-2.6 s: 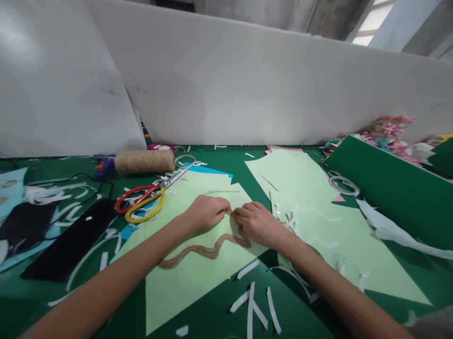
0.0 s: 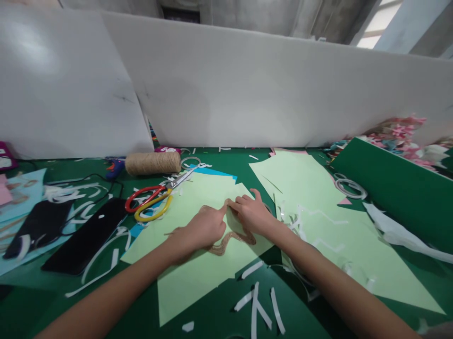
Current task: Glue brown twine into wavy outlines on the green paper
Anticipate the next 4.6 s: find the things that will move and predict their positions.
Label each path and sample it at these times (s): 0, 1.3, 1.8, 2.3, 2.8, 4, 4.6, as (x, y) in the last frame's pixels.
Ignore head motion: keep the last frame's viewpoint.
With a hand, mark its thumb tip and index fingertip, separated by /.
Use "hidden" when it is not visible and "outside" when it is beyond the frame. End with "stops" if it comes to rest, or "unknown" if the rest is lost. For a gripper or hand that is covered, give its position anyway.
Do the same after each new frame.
wavy brown twine outline: (226, 238) (229, 235) (228, 235) (223, 237) (208, 232) stops
left hand: (223, 220)/(227, 206) (223, 232)/(227, 211) (228, 235)/(224, 213) (209, 232)/(217, 221) (196, 220)/(213, 215) (198, 208)/(204, 202) (197, 210)/(196, 210)
right hand: (242, 212)/(230, 205) (243, 210)/(231, 208) (239, 211)/(231, 210) (238, 213)/(233, 215) (240, 214)/(232, 214) (227, 219)/(218, 220) (221, 217)/(212, 217)

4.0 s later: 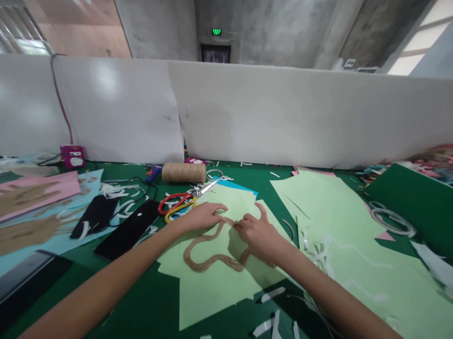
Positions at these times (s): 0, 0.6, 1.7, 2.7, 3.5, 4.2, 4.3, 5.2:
wavy brown twine outline: (226, 241) (226, 241) (228, 244) (227, 244) (227, 246) (223, 247) (223, 247) (227, 232)
left hand: (221, 217)/(226, 212) (220, 219)/(218, 219) (217, 254)/(225, 224) (221, 258)/(224, 226) (219, 260)/(220, 235) (197, 249)/(214, 240) (197, 249)/(215, 240) (198, 240)/(201, 240)
right hand: (249, 233)/(239, 233) (243, 230)/(233, 229) (240, 225)/(230, 227) (240, 229)/(225, 228) (238, 245)/(225, 230) (238, 246)/(223, 235) (239, 244)/(224, 236) (222, 251)/(210, 245)

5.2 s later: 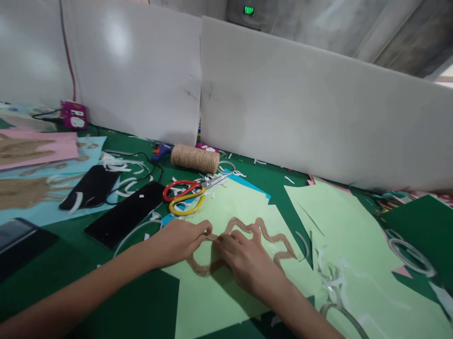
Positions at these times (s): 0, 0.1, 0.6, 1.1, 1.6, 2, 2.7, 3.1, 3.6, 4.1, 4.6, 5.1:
left hand: (203, 237)/(205, 237) (202, 236)/(202, 237) (200, 239)/(199, 243) (194, 243)/(200, 243) (203, 244)/(199, 246) (206, 237)/(202, 240) (199, 239)/(200, 244) (197, 244)/(197, 253) stops
right hand: (229, 255)/(216, 246) (227, 255)/(215, 245) (225, 256)/(214, 244) (228, 256)/(213, 242) (231, 253)/(214, 241) (231, 254)/(213, 241) (227, 251)/(210, 240) (220, 253)/(211, 250) (219, 253)/(205, 247) (222, 255)/(207, 247) (223, 260)/(208, 249) (221, 254)/(203, 244)

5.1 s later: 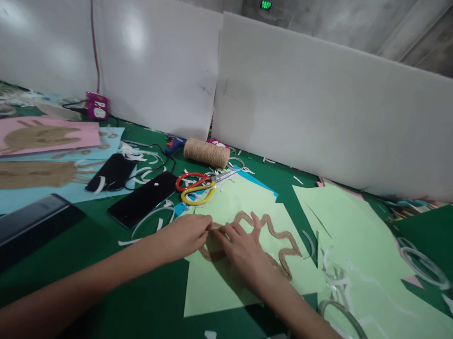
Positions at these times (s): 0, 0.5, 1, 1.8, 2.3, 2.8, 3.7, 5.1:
green paper with twine design: (229, 265) (229, 265) (229, 265) (229, 265) (229, 265) (229, 265) (243, 248) (243, 241)
wavy brown twine outline: (249, 230) (250, 230) (251, 231) (249, 231) (249, 231) (250, 231) (251, 241) (247, 236)
left hand: (206, 231)/(204, 236) (204, 232)/(202, 240) (204, 234)/(205, 242) (204, 239)/(204, 245) (200, 237)/(198, 244) (206, 229)/(200, 233) (210, 229)/(208, 229) (205, 222)/(211, 223)
right hand: (228, 242)/(212, 231) (225, 243)/(212, 232) (229, 247)/(209, 232) (228, 246)/(211, 234) (230, 248)/(210, 234) (236, 247)/(216, 228) (309, 245)/(285, 232) (289, 321)/(275, 285)

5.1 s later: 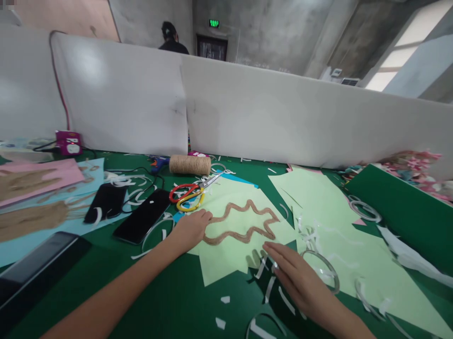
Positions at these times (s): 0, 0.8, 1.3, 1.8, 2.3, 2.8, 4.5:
spool of brown twine: (190, 166) (190, 166) (195, 165) (197, 156) (229, 245) (226, 243) (191, 166)
loose strand of brown twine: hidden hidden hidden hidden hidden (236, 212) (238, 174)
left hand: (203, 223)/(208, 223) (195, 203)/(201, 202) (190, 174)/(196, 154) (198, 172)/(190, 152) (209, 277)/(228, 226) (204, 266)/(224, 220) (185, 132)/(194, 140)
right hand: (279, 271)/(264, 250) (277, 244)/(264, 242) (249, 229)/(240, 229) (250, 227)/(239, 216) (230, 228)/(220, 222) (242, 213)/(238, 218) unknown

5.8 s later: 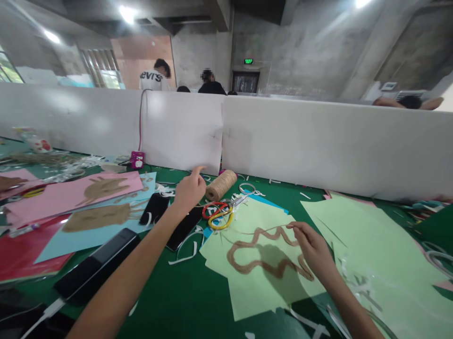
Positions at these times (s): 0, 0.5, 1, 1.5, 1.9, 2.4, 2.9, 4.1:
loose strand of brown twine: (253, 233) (263, 237) (250, 240) (261, 276) (269, 269) (263, 298) outside outside
left hand: (202, 181)/(208, 171) (261, 237)/(268, 233) (241, 235)/(239, 239) (264, 312)/(261, 319) (240, 256)/(228, 268) (203, 308)/(194, 324) (241, 230)/(235, 233) (240, 230)/(242, 227)
right hand: (295, 227)/(287, 229) (272, 242)/(264, 235) (261, 248)/(259, 253) (256, 250)/(258, 257) (294, 235)/(292, 241) (321, 242)/(320, 251) (298, 241)/(296, 250) (264, 255)/(259, 247)

